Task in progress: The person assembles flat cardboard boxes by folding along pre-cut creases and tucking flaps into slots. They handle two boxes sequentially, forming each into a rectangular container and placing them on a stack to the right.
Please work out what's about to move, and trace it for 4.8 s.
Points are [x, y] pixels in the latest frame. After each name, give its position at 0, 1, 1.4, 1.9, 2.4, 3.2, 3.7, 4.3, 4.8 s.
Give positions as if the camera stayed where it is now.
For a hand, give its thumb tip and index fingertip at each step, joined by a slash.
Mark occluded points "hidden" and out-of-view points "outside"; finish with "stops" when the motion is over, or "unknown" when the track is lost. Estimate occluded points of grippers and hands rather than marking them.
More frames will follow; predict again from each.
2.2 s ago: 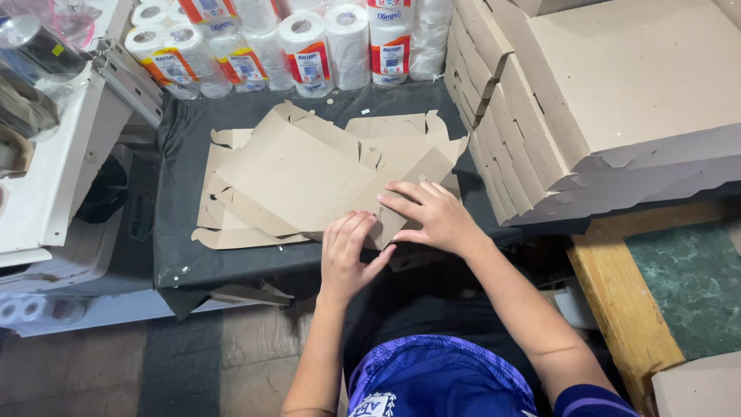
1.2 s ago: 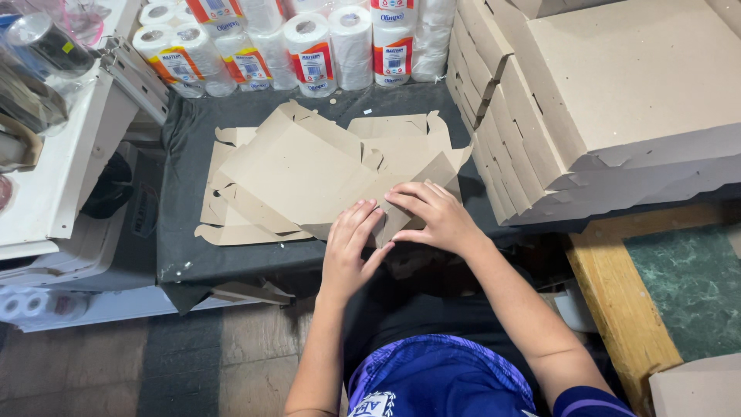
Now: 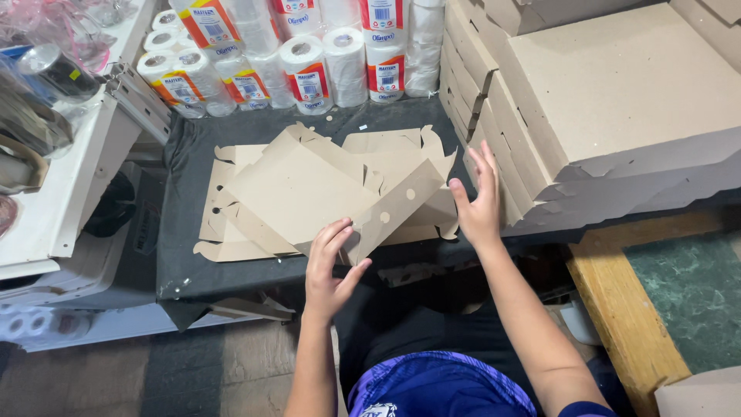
brown cardboard pizza box: [333, 195] [336, 199] [337, 199] [337, 200] [345, 193] [340, 205] [345, 202] [356, 196] [361, 199]
left hand: [371, 259]/[350, 227] [348, 252]/[330, 223] [344, 246]/[326, 217] [347, 244]/[331, 214] [349, 242]/[311, 207] [362, 245]/[353, 201] [357, 231]/[339, 192] [367, 217]/[341, 183] [383, 222]/[366, 191]
right hand: [452, 178]/[470, 150] [446, 171]/[434, 176] [446, 167]/[425, 186] [442, 168]/[427, 186] [475, 156]/[457, 167] [474, 221]/[457, 158] [451, 228]/[467, 180] [471, 233]/[491, 193] [482, 207]/[495, 168]

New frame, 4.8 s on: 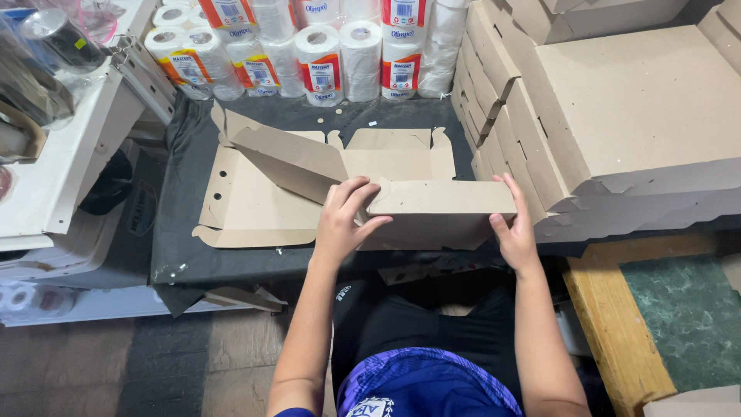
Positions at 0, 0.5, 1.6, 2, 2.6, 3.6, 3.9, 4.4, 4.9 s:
brown cardboard pizza box: [370, 195] [386, 184] [393, 171] [393, 170] [393, 169] [391, 173] [356, 159] [355, 176] [359, 189]
left hand: [391, 219]/[377, 187] [390, 227]/[382, 200] [381, 226]/[359, 200] [385, 219]/[361, 193] [362, 201]/[325, 176] [296, 216]/[301, 193] [350, 205]/[357, 196] [394, 285]/[398, 264] [377, 221]/[354, 196]
right hand: [492, 212]/[507, 174] [487, 189]/[490, 154] [484, 172]/[492, 142] [449, 202]/[469, 179] [457, 211]/[478, 169] [419, 200]/[429, 159] [412, 188]/[428, 123] [383, 204]/[376, 151] [382, 220]/[363, 186]

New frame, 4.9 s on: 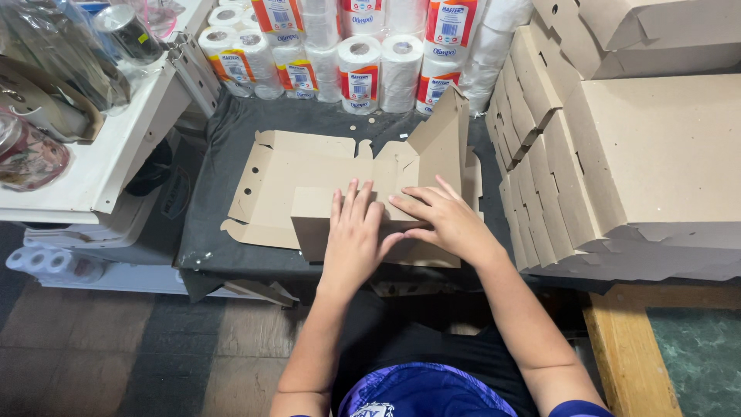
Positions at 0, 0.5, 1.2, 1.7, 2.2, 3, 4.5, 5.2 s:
brown cardboard pizza box: [388, 203] [389, 209] [390, 212] [392, 213] [395, 204] [385, 180] [413, 195] [421, 208]
left hand: [402, 237]/[382, 209] [392, 241]/[369, 222] [393, 239]/[365, 227] [400, 243]/[376, 225] [408, 246]/[388, 222] [428, 227]/[412, 204] [392, 203]/[371, 192] [387, 246]/[374, 228]
right hand: [407, 235]/[392, 200] [428, 228]/[429, 186] [425, 225]/[430, 192] [420, 236]/[424, 199] [423, 247]/[418, 212] [404, 231]/[411, 202] [463, 194]/[473, 172] [491, 188]/[494, 172]

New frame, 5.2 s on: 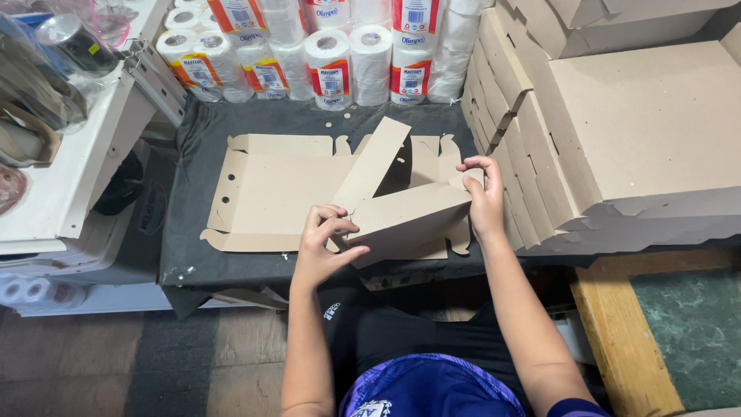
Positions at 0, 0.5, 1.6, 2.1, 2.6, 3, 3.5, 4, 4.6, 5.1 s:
brown cardboard pizza box: [399, 203] [400, 201] [388, 193] [393, 195] [397, 194] [400, 199] stops
left hand: [369, 245]/[355, 228] [371, 236]/[356, 225] [305, 209]/[295, 206] [308, 204]/[320, 211] [319, 209]/[318, 200] [398, 258]/[365, 214] [380, 256]/[358, 223] [372, 259]/[360, 225] [377, 254]/[369, 221] [370, 233]/[358, 208]
right hand: [468, 177]/[469, 161] [471, 179]/[460, 179] [469, 181]/[471, 161] [461, 191]/[481, 156] [451, 190]/[459, 175] [441, 190]/[448, 180] [449, 167]/[453, 144] [430, 165]/[433, 134] stops

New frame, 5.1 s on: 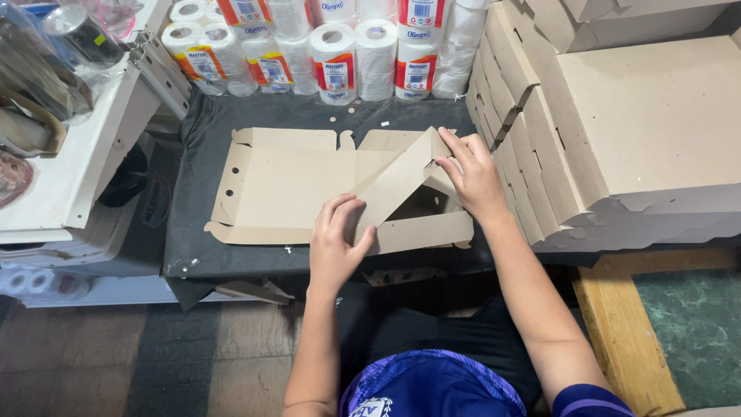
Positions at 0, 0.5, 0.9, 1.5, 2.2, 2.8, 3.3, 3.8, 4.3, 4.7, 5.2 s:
brown cardboard pizza box: [405, 199] [403, 209] [393, 217] [394, 215] [395, 200] [393, 187] [397, 190] [395, 184] [395, 190] [400, 193] [388, 197]
left hand: [374, 228]/[363, 202] [376, 222]/[367, 186] [367, 227]/[363, 190] [369, 222]/[358, 184] [360, 232]/[338, 182] [364, 233]/[343, 202] [367, 241]/[348, 210] [365, 235]/[347, 208] [370, 246]/[350, 215] [376, 252]/[351, 225] [356, 228]/[324, 205]
right hand: [437, 158]/[441, 129] [432, 179]/[438, 137] [422, 196]/[427, 152] [429, 188]/[432, 148] [448, 167]/[449, 137] [421, 221]/[419, 180] [419, 245]/[395, 190] [422, 239]/[392, 196] [429, 246]/[399, 208] [433, 245]/[412, 203] [449, 192]/[457, 169]

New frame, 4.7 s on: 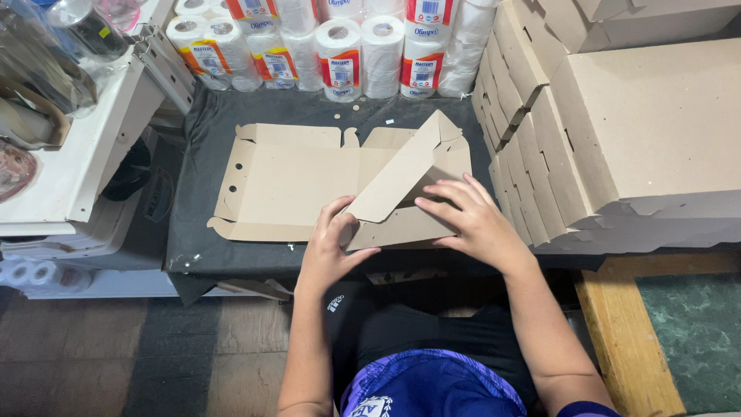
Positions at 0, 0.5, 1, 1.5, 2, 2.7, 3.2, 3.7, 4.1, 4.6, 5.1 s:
brown cardboard pizza box: [405, 191] [392, 194] [376, 192] [384, 195] [381, 198] [403, 208] [414, 230] [424, 235] [423, 240] [422, 247] [426, 238]
left hand: [380, 250]/[356, 223] [361, 225]/[329, 202] [295, 196]/[281, 193] [304, 191]/[302, 190] [323, 193]/[307, 190] [336, 216]/[321, 206] [374, 255]/[355, 206] [398, 245]/[378, 187] [381, 224]/[378, 186] [357, 205]/[364, 198] [386, 225]/[374, 189]
right hand: [437, 244]/[418, 201] [454, 191]/[463, 168] [449, 209]/[451, 169] [460, 196]/[451, 168] [460, 191]/[446, 179] [463, 209]/[462, 177] [466, 227]/[463, 191] [476, 239]/[472, 199] [473, 240]/[470, 203] [467, 244]/[464, 208] [465, 242]/[465, 205]

